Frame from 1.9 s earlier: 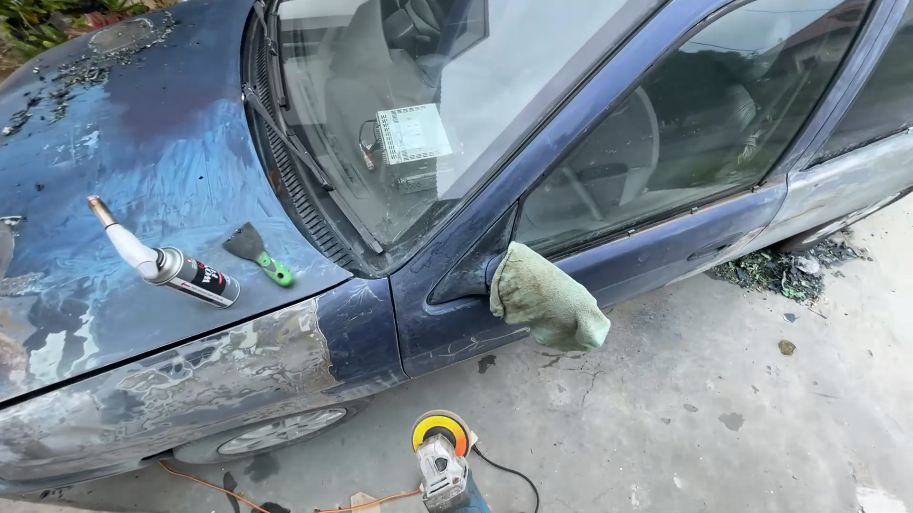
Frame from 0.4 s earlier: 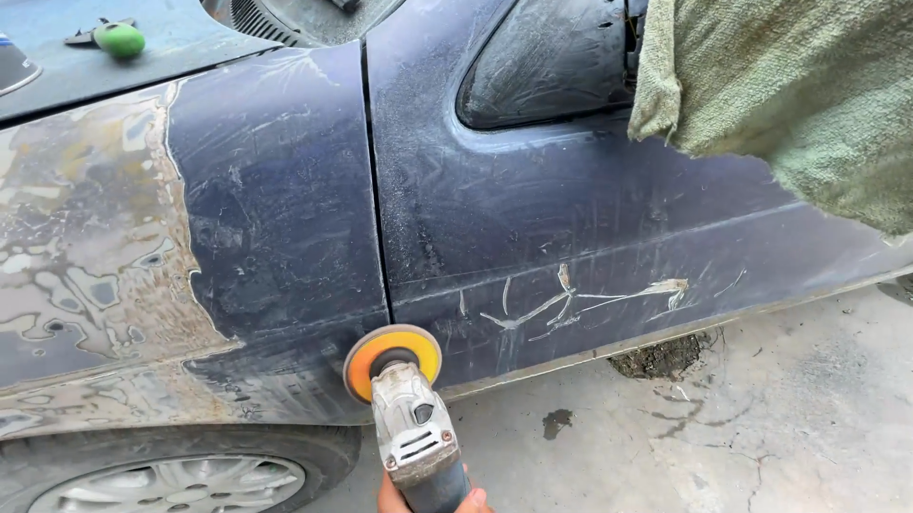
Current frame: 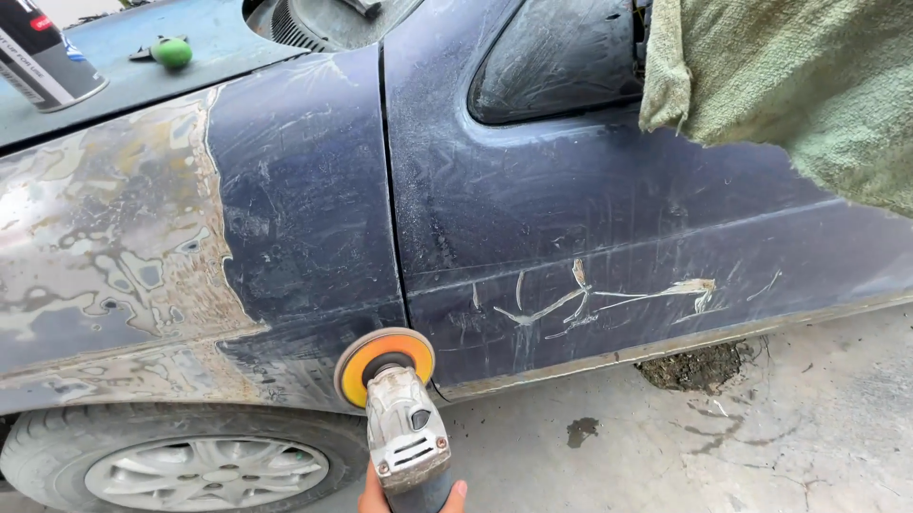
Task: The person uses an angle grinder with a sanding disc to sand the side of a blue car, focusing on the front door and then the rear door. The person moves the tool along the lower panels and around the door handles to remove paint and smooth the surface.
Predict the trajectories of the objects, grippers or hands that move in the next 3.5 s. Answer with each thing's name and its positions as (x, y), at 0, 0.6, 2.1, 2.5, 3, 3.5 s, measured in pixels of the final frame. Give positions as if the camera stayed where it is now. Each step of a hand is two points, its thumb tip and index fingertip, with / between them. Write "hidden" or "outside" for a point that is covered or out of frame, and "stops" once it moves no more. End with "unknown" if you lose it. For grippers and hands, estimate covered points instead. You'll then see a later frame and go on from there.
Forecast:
angle grinder with yellow sanding disc: (405, 427) (457, 366) (453, 363) (456, 364) stops
left hand: (464, 474)/(411, 436) (504, 438)/(460, 413) (511, 436)/(467, 414) stops

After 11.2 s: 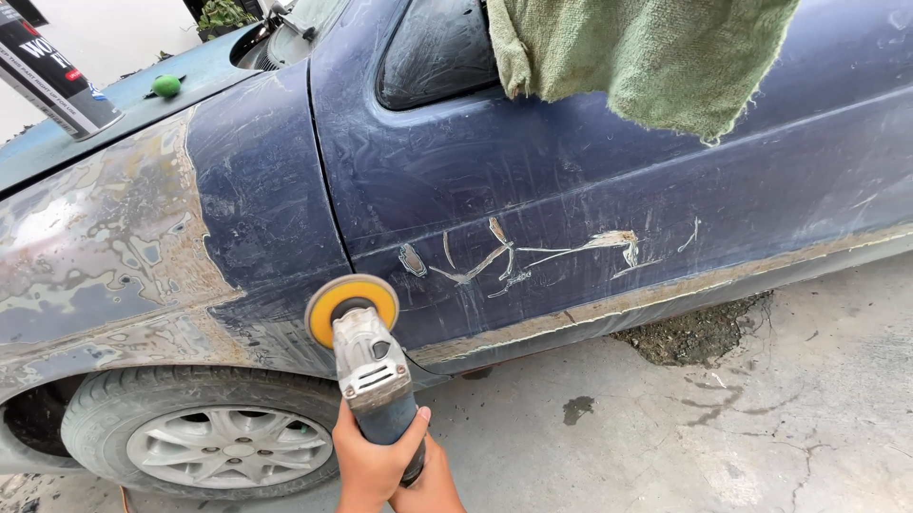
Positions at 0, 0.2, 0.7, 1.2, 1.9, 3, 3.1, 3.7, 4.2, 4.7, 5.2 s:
angle grinder with yellow sanding disc: (371, 370) (351, 379) (416, 360) (446, 348) (451, 343) (452, 342) (454, 344) (456, 343) (468, 345) (458, 343) (451, 348)
left hand: (422, 410)/(383, 384) (414, 418)/(391, 404) (469, 410)/(431, 381) (496, 401)/(466, 380) (498, 397)/(468, 382) (499, 396)/(468, 380) (500, 398)/(470, 382) (501, 397)/(469, 387) (510, 402)/(478, 394) (503, 399)/(472, 387) (497, 399)/(466, 384)
right hand: (371, 467)/(396, 406) (378, 475)/(383, 431) (437, 466)/(440, 446) (471, 466)/(474, 466) (470, 464)/(473, 468) (470, 466)/(476, 470) (470, 466)/(473, 467) (465, 464)/(467, 462) (469, 464)/(473, 467) (460, 461)/(463, 461) (456, 456)/(459, 457)

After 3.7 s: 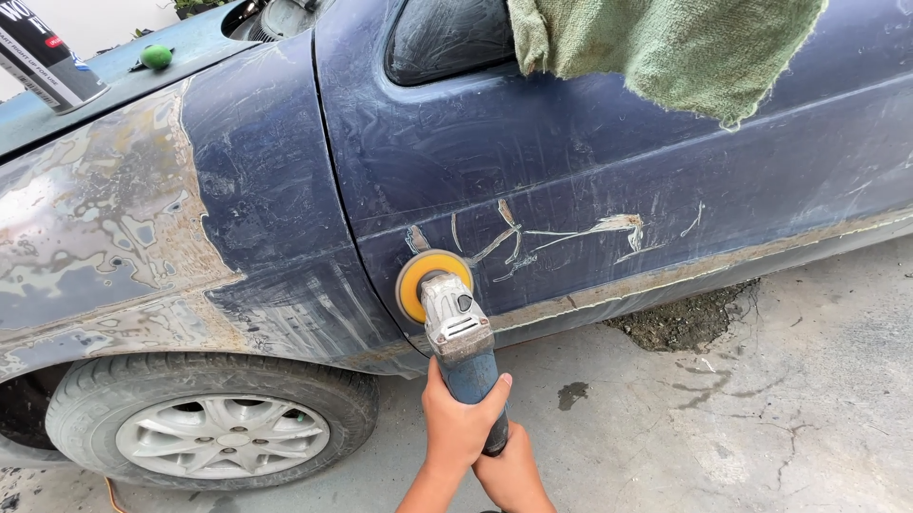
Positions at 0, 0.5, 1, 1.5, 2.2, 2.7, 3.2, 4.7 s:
angle grinder with yellow sanding disc: (456, 325) (468, 327) (459, 325) (452, 330) (455, 325) (461, 325) (468, 327) (482, 341)
left hand: (504, 376)/(472, 367) (513, 380)/(481, 374) (506, 378)/(474, 367) (500, 378)/(468, 364) (502, 376)/(471, 362) (505, 375)/(475, 360) (511, 379)/(482, 365) (517, 397)/(485, 386)
right hand: (466, 444)/(467, 442) (469, 443)/(473, 447) (461, 441)/(463, 441) (457, 436)/(459, 437) (461, 437)/(464, 438) (467, 438)/(470, 439) (470, 442)/(475, 443) (471, 456)/(491, 451)

